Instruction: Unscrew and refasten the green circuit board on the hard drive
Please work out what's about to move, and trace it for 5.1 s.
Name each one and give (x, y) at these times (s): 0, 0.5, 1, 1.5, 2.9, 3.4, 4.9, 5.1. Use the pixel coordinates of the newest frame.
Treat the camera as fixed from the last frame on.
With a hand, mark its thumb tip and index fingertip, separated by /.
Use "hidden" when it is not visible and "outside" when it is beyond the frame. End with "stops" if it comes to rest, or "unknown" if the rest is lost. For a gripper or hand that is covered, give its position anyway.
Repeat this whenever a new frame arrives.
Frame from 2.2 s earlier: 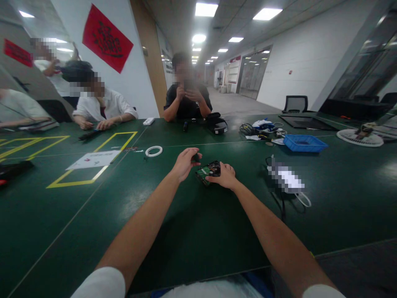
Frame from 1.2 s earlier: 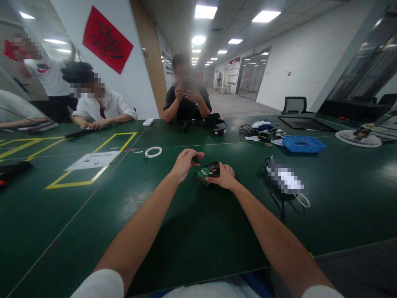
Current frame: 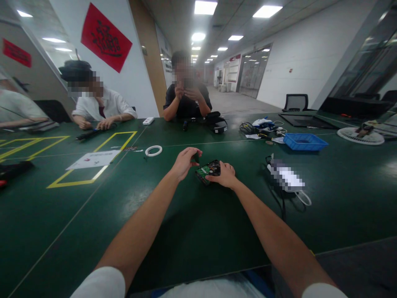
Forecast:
small black screwdriver: (197, 157) (197, 158) (194, 157) (195, 157) (197, 158) (194, 157) (195, 155) (189, 151)

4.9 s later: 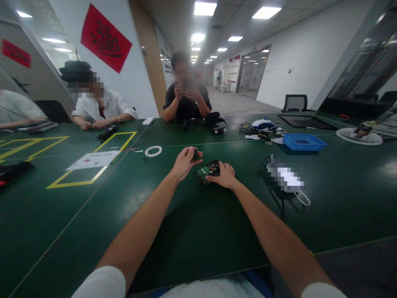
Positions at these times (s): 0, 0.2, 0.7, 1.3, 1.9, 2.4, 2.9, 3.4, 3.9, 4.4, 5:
small black screwdriver: (195, 155) (189, 151) hidden hidden hidden (198, 161) stops
left hand: (194, 147)/(197, 150) (195, 149)/(195, 148) (178, 159)/(176, 160) (181, 166)/(183, 166) (191, 158)/(192, 158) (206, 163)/(207, 163) (206, 163)/(207, 164) (206, 164)/(207, 164) (205, 165)/(207, 164) (205, 166)/(207, 165) (202, 164)/(204, 163)
right hand: (207, 176)/(220, 161) (207, 176)/(220, 161) (207, 176)/(220, 161) (206, 177)/(220, 162) (215, 164)/(217, 161) (208, 168)/(208, 169) (209, 167)/(207, 168) (210, 167)/(208, 168) (210, 167)/(208, 169) (210, 168)/(208, 169) (212, 167)/(211, 168)

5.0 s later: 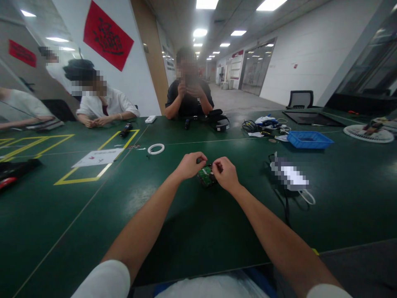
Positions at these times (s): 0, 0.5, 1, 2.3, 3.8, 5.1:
small black screwdriver: (200, 160) hidden hidden hidden (201, 178) (200, 153)
left hand: (205, 162)/(207, 161) (206, 177)/(200, 169) (205, 179)/(200, 172) (203, 180)/(200, 173) (202, 188)/(208, 180) (207, 154)/(207, 148)
right hand: (215, 165)/(214, 166) (213, 167)/(212, 168) (211, 166)/(210, 168) (211, 169)/(211, 169) (222, 164)/(226, 164) (217, 172)/(226, 169)

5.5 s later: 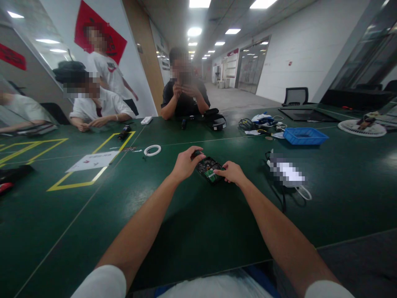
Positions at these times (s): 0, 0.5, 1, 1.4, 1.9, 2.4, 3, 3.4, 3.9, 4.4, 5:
small black screwdriver: (197, 154) (196, 155) (197, 154) (197, 154) (198, 155) (198, 153) (196, 155) (201, 157) stops

